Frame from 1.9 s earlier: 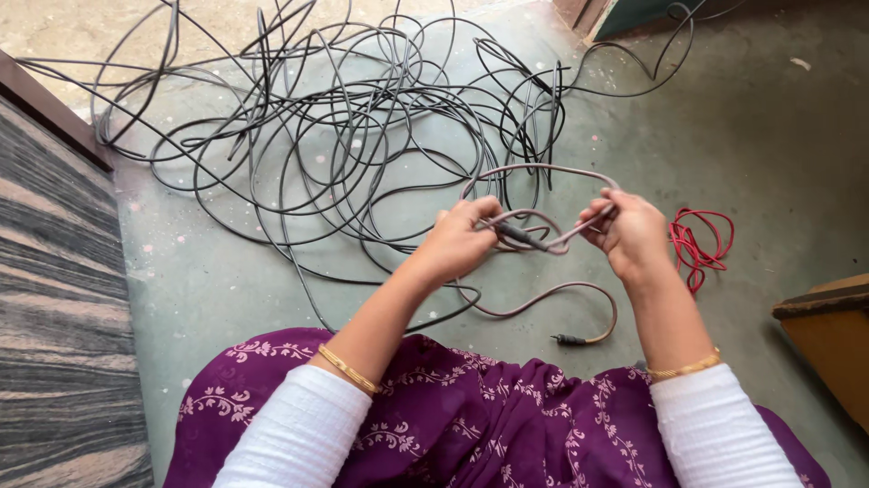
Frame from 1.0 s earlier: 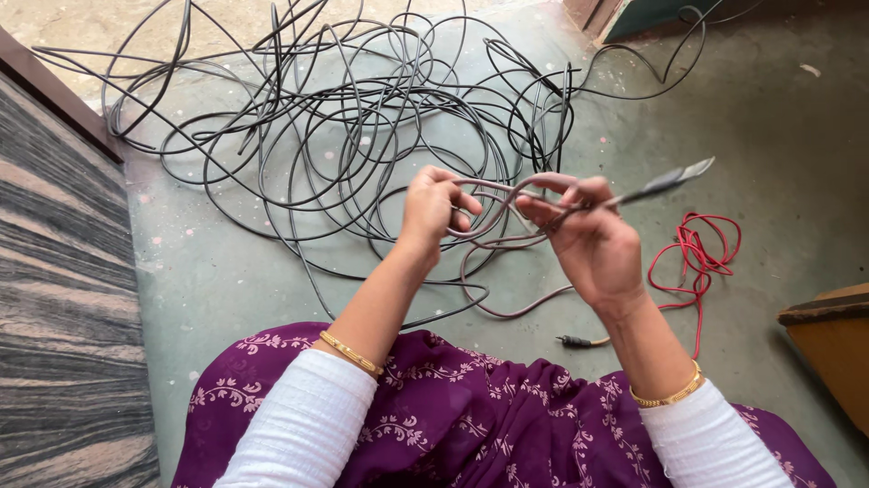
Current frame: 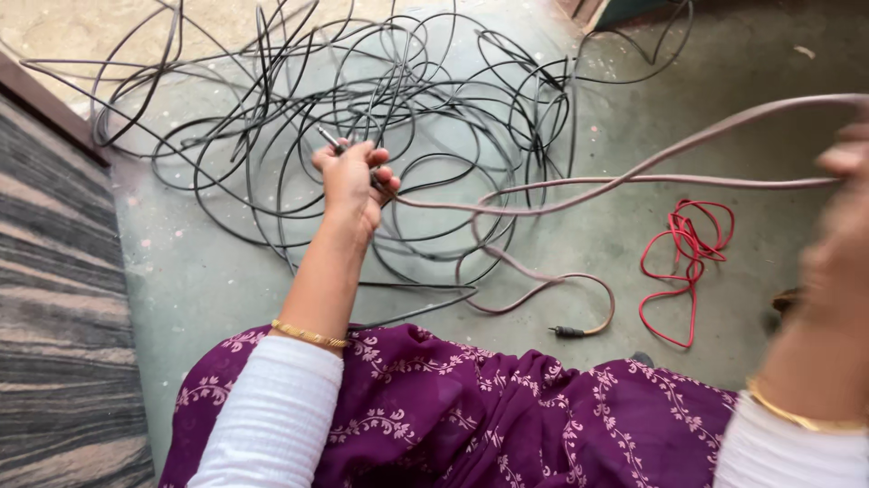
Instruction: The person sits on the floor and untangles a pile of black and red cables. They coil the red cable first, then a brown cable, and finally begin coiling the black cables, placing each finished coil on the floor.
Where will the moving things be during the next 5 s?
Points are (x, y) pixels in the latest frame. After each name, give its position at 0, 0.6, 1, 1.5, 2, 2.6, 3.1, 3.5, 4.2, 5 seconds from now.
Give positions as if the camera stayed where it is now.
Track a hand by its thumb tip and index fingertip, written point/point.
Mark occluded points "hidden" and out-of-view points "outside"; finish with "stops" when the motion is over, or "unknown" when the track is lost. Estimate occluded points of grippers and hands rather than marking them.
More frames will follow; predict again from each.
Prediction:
brown audio cable: (543, 206) (495, 225) (502, 226) (555, 203) (580, 201) (571, 195) (621, 196) (514, 204) (509, 226) (470, 153)
left hand: (364, 145)/(343, 144) (367, 117)/(366, 131) (403, 147)/(363, 106) (511, 232)/(481, 231) (483, 189)/(472, 203) (490, 194)/(469, 190) (467, 186)/(455, 197) (393, 118)/(413, 125) (507, 197)/(534, 279) (390, 113)/(422, 107)
right hand: (764, 137)/(786, 142) (482, 283)/(480, 255) (469, 290)/(474, 267) (690, 164)/(687, 148) (779, 154)/(825, 84) (671, 184)/(671, 165) unknown

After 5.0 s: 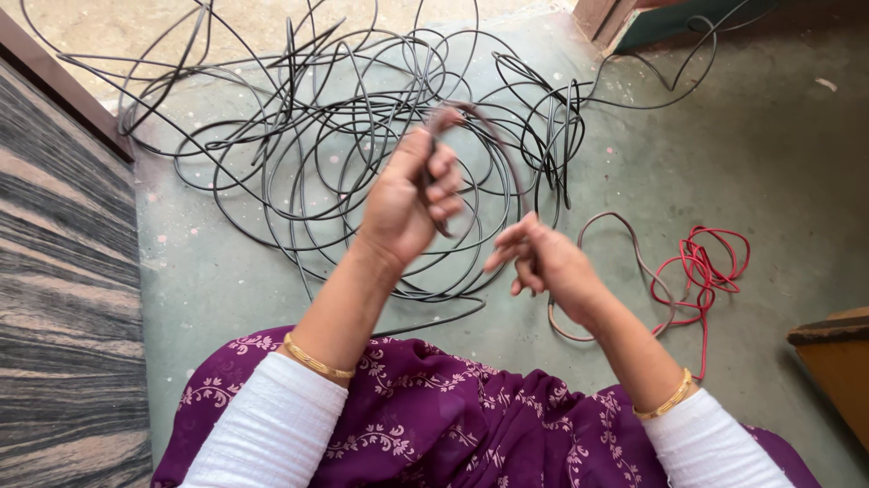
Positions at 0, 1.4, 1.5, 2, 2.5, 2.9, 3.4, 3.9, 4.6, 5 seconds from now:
brown audio cable: (489, 169) (515, 230) (517, 227) (523, 277) (451, 185) (244, 138) (433, 186) (527, 261) (551, 255) (451, 164)
left hand: (415, 128)/(446, 123) (502, 197)/(506, 215) (508, 203)/(495, 218) (538, 266)/(529, 280) (416, 124)/(458, 101) (172, 102)/(217, 96) (485, 183)/(482, 133) (547, 257)/(570, 288) (551, 268)/(572, 265) (416, 128)/(447, 116)
right hand: (529, 222)/(502, 247) (545, 231)/(538, 241) (566, 210)/(555, 236) (544, 221)/(534, 266) (489, 260)/(466, 279) (498, 271)/(514, 267) (578, 212)/(590, 212) (586, 200)/(580, 191) (620, 185)/(598, 230) (483, 265)/(469, 269)

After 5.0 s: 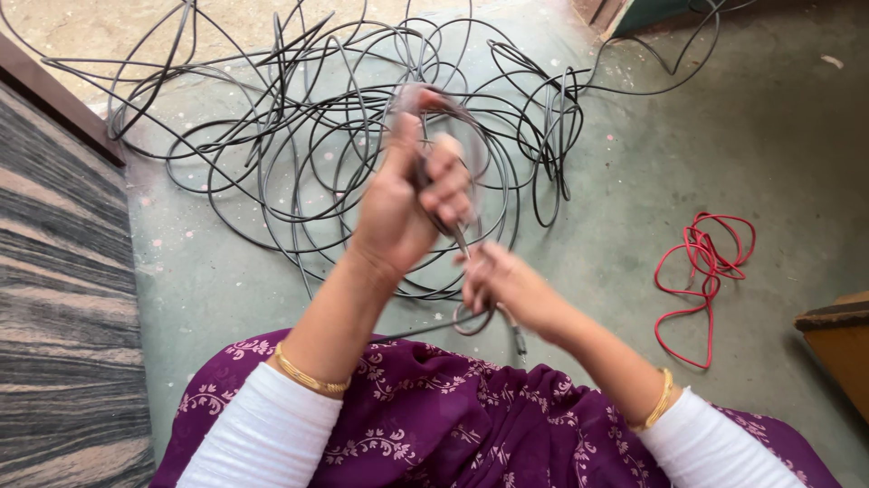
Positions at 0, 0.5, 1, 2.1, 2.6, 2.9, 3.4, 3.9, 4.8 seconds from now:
brown audio cable: (441, 156) (377, 129) (532, 232) (504, 260) (500, 249) (511, 247) (492, 221) (536, 268) (494, 215)
left hand: (401, 120)/(433, 106) (425, 132)/(399, 86) (541, 261)/(534, 234) (502, 227)/(494, 227) (515, 217)/(505, 218) (518, 235)/(513, 216) (488, 217)/(484, 202) (531, 272)/(547, 236) (499, 203)/(486, 197)
right hand: (478, 258)/(464, 263) (503, 244)/(497, 238) (611, 168)/(621, 179) (540, 233)/(518, 240) (587, 190)/(607, 154) (507, 266)/(538, 165) (582, 197)/(578, 188) (519, 251)/(514, 204) (497, 249)/(502, 208)

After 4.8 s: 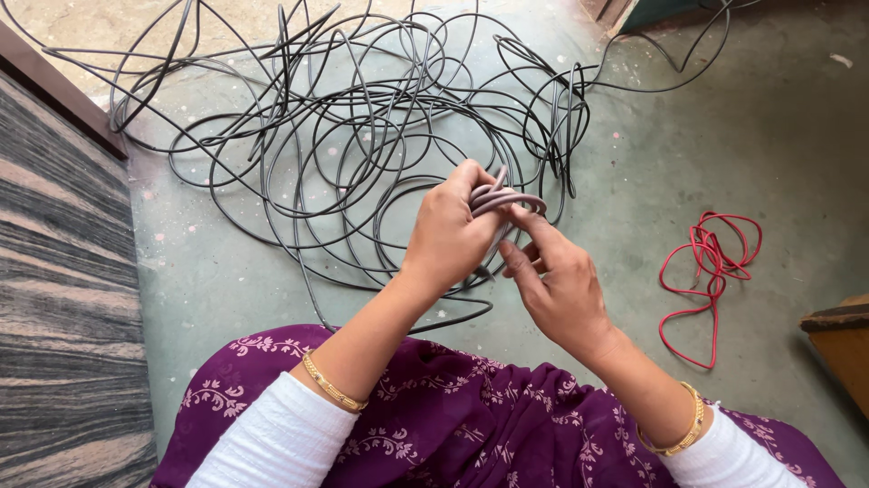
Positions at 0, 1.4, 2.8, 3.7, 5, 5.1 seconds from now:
brown audio cable: (500, 210) (518, 249) (526, 260) (523, 249) (514, 252) (507, 253)
left hand: (505, 198)/(491, 192) (533, 245)/(532, 233) (520, 233)/(563, 205) (521, 211)/(518, 186) (513, 209)/(494, 189) (511, 207)/(493, 188)
right hand: (503, 245)/(508, 203) (545, 241)/(536, 202) (561, 197)/(543, 205) (520, 235)/(533, 218) (533, 243)/(535, 184) (512, 240)/(529, 191)

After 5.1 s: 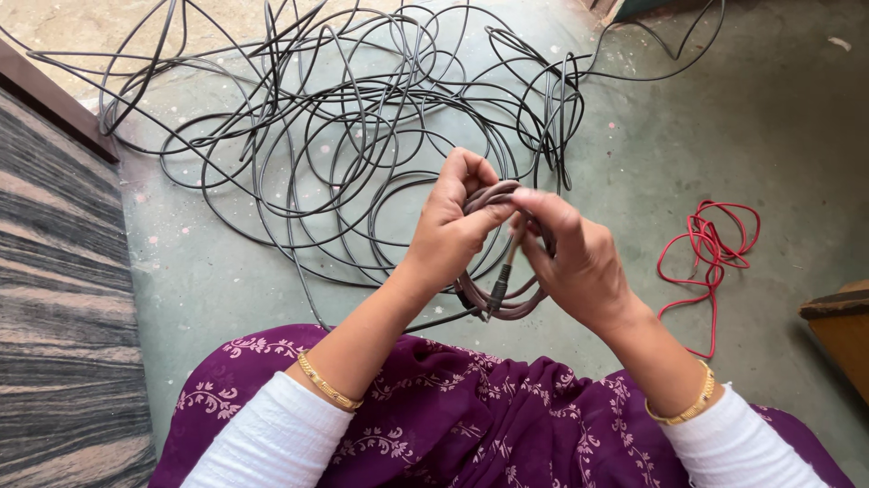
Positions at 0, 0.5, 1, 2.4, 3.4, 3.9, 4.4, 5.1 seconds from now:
brown audio cable: (505, 248) (509, 255) (500, 265) (562, 221) (674, 162) (679, 172) stops
red cable: (709, 255) (709, 255) (709, 255) (709, 255) (709, 255) (709, 255) (718, 247) (694, 244)
left hand: (509, 202)/(490, 183) (511, 225)/(508, 198) (524, 242)/(519, 218) (525, 225)/(515, 220) (519, 231)/(507, 199) (513, 231)/(502, 200) (510, 242)/(500, 209) (549, 238)/(539, 173)
right hand: (509, 235)/(527, 185) (521, 234)/(534, 207) (511, 229)/(592, 148) (613, 152)/(584, 176) (719, 146)/(702, 160) (708, 177)/(726, 167) (686, 277)/(727, 227) (657, 235)/(660, 236)

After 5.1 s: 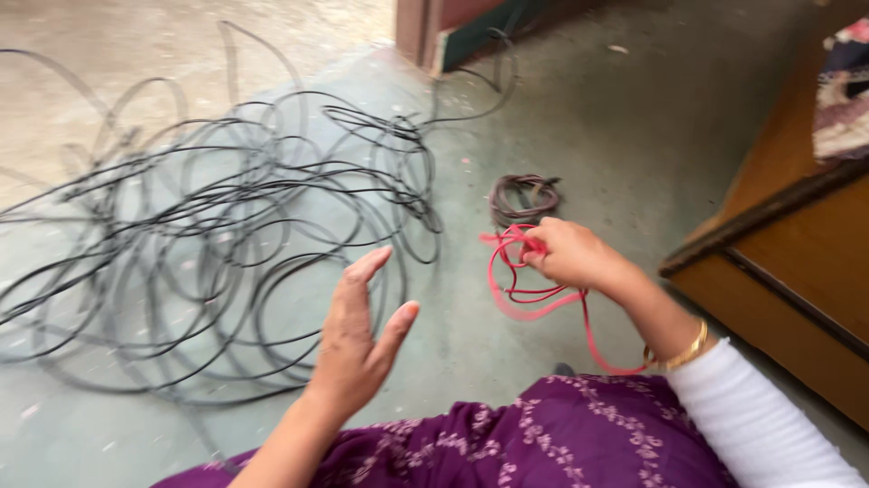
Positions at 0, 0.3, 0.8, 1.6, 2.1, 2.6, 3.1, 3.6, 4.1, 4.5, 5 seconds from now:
red cable: (536, 274) (462, 322) (416, 279) (397, 311) (389, 307) (383, 325) (383, 329) (374, 285) (286, 253) (388, 340) (373, 299)
left hand: (415, 309)/(385, 254) (448, 329)/(365, 234) (400, 283)/(408, 282) (391, 289)/(391, 271) (361, 262)/(380, 260) (394, 310)/(386, 271) (374, 284)/(354, 259) (363, 287)/(351, 273) (269, 243)/(259, 244) (414, 336)/(404, 303) (351, 271)/(358, 267)
right hand: (527, 259)/(530, 258) (439, 283)/(436, 277) (428, 258)/(437, 248) (411, 284)/(404, 253) (405, 286)/(430, 269) (420, 298)/(417, 274) (400, 305)/(388, 308) (446, 202)/(432, 241) (420, 287)/(414, 286) (390, 298)/(407, 256) (439, 223)/(441, 253)

